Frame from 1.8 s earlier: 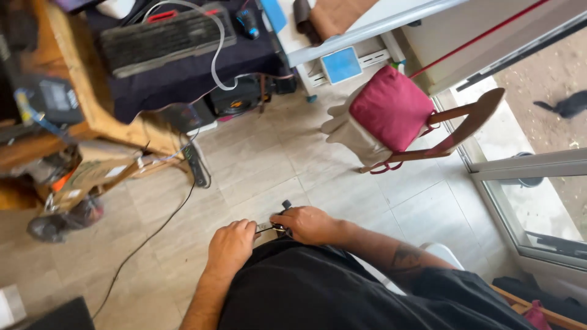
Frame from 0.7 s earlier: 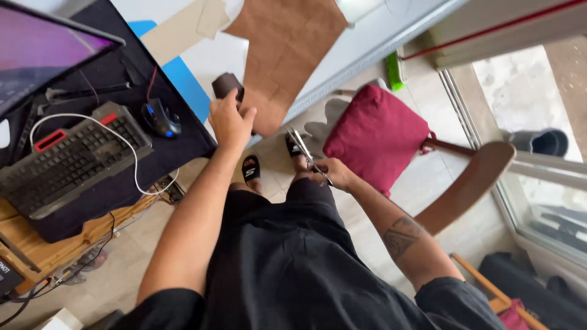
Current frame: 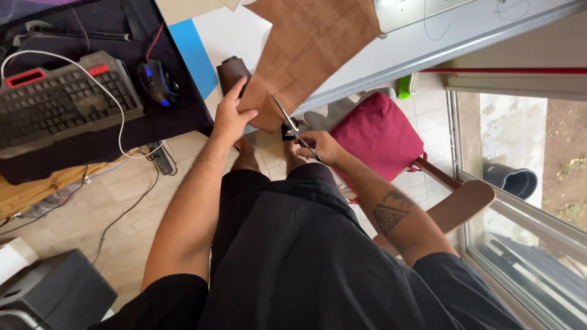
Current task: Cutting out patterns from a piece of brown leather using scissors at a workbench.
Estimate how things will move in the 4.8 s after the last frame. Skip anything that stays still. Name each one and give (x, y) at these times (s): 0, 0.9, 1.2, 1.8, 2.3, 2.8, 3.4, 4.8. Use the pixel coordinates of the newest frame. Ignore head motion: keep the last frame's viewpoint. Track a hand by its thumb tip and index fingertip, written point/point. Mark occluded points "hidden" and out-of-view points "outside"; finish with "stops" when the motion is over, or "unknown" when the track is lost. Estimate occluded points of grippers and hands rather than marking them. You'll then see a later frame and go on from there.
large metal scissors: (295, 131) (297, 133) (296, 131) (294, 129) (291, 126) (288, 123) (285, 117) (266, 90)
brown leather sheet with traced patterns: (307, 48) (312, 42) (312, 41) (310, 42) (309, 40) (310, 41) (308, 40) outside
left hand: (254, 113)/(244, 78) (253, 110)/(246, 74) (261, 109)/(249, 80) (260, 109)/(249, 87) (260, 109)/(245, 86) (260, 112)/(247, 89) (261, 101)/(253, 106) (254, 103)/(239, 105)
right hand: (297, 151)/(296, 144) (302, 155)/(304, 149) (303, 155)/(304, 149) (298, 152)/(302, 146) (294, 147)/(298, 143) (290, 143)/(297, 139) (287, 138)/(297, 131) (277, 119)/(283, 111)

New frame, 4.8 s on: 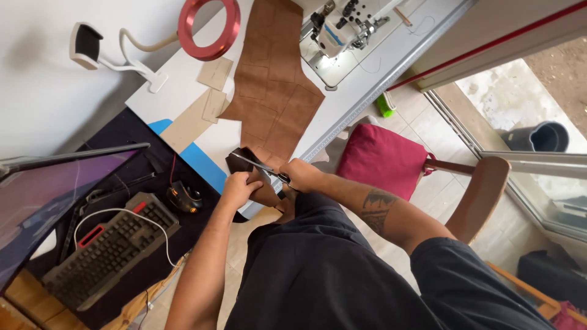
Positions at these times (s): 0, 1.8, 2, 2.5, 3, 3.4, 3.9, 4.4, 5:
large metal scissors: (266, 170) (369, 100) (399, 106) (384, 151) (365, 156) (359, 161) stops
brown leather sheet with traced patterns: (273, 87) (278, 116) (278, 116) (289, 132) (310, 150) (324, 152) stops
dark brown leather roll: (242, 162) (304, 164) (304, 164) (304, 164) hidden hidden hidden hidden hidden
right hand: (283, 187)/(285, 179) (363, 108)/(364, 89) (384, 127)/(381, 115) (386, 165)/(376, 157) (375, 164)/(365, 162) (367, 169)/(358, 166) stops

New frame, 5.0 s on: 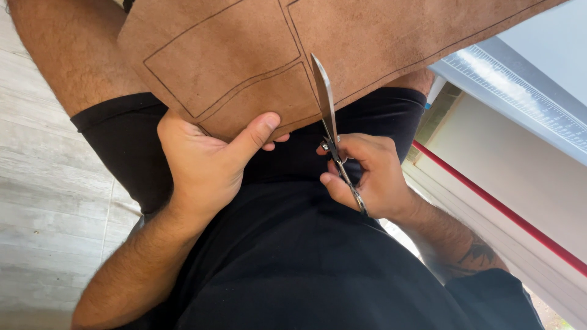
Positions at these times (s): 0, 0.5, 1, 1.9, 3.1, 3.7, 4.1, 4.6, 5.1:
brown leather sheet with traced patterns: (307, 50) (305, 56) (305, 56) (303, 60) (303, 62) (303, 63) (303, 62) (298, 62) (296, 64)
left hand: (276, 112)/(264, 121) (278, 115)/(264, 116) (279, 116)/(263, 113) (277, 117)/(260, 111) (279, 120)/(263, 121) (279, 119)/(265, 123) (279, 119)/(263, 122) (274, 116)/(256, 118) (270, 114)/(251, 116)

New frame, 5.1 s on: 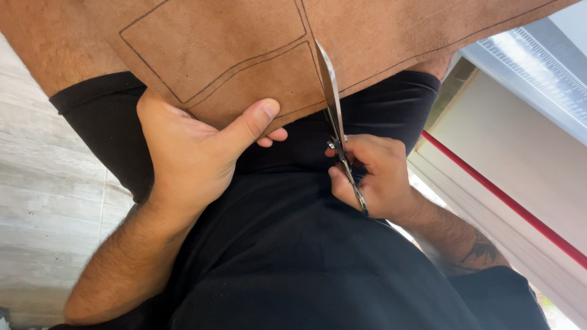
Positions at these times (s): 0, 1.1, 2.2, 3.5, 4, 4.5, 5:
large metal scissors: (338, 141) (332, 132) (325, 124) (324, 121) (322, 123) (324, 119) (321, 123)
brown leather sheet with traced patterns: (303, 41) (297, 40) (332, 39) (334, 34) stops
left hand: (276, 100)/(253, 101) (273, 101)/(253, 104) (270, 104)/(253, 107) (270, 109)/(257, 112) (266, 108)/(253, 111) (270, 113)/(256, 115) (266, 113)/(254, 115)
right hand: (334, 167)/(332, 156) (328, 160)/(327, 147) (317, 153)/(316, 136) (317, 151)/(313, 132) (317, 154)/(314, 137) (316, 148)/(328, 143) (312, 149)/(310, 134)

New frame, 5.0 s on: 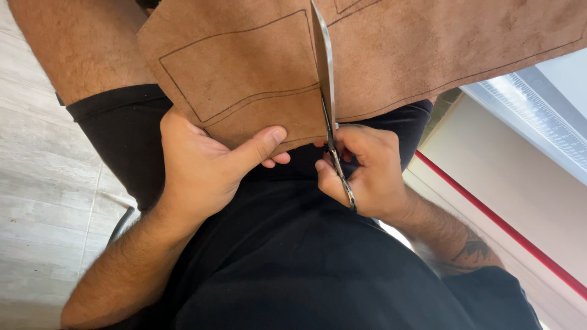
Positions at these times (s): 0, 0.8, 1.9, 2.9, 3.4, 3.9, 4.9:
large metal scissors: (330, 138) (410, 160) (439, 240) outside (479, 211) outside hidden
brown leather sheet with traced patterns: (349, 60) outside hidden (564, 145) outside (10, 80) outside
left hand: (286, 128)/(273, 129) (259, 135)/(162, 35) unknown
right hand: (320, 162)/(320, 148) (378, 199)/(375, 168) (405, 288)/(401, 270) outside (439, 243)/(459, 196) (547, 4)/outside (267, 1)/(267, 3)

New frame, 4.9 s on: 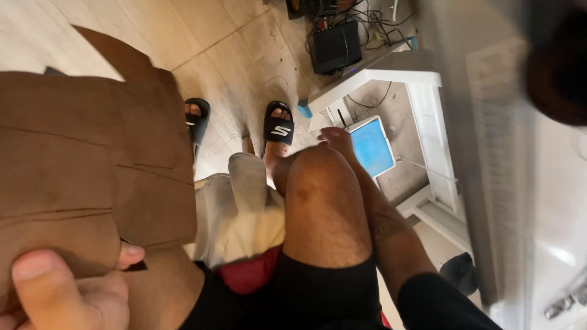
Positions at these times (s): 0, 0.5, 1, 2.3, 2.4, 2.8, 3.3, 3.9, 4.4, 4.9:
large metal scissors: hidden hidden hidden outside outside (575, 250) outside outside outside outside
brown leather sheet with traced patterns: (101, 165) (101, 135) (102, 110) outside outside hidden hidden hidden hidden hidden
small beige cardboard template: (319, 122) (310, 128) (317, 141) outside outside outside outside hidden hidden hidden
right hand: (322, 137)/(320, 136) (311, 125)/(316, 128) (314, 130)/(325, 132) outside outside (522, 275)/(553, 263) outside outside outside outside

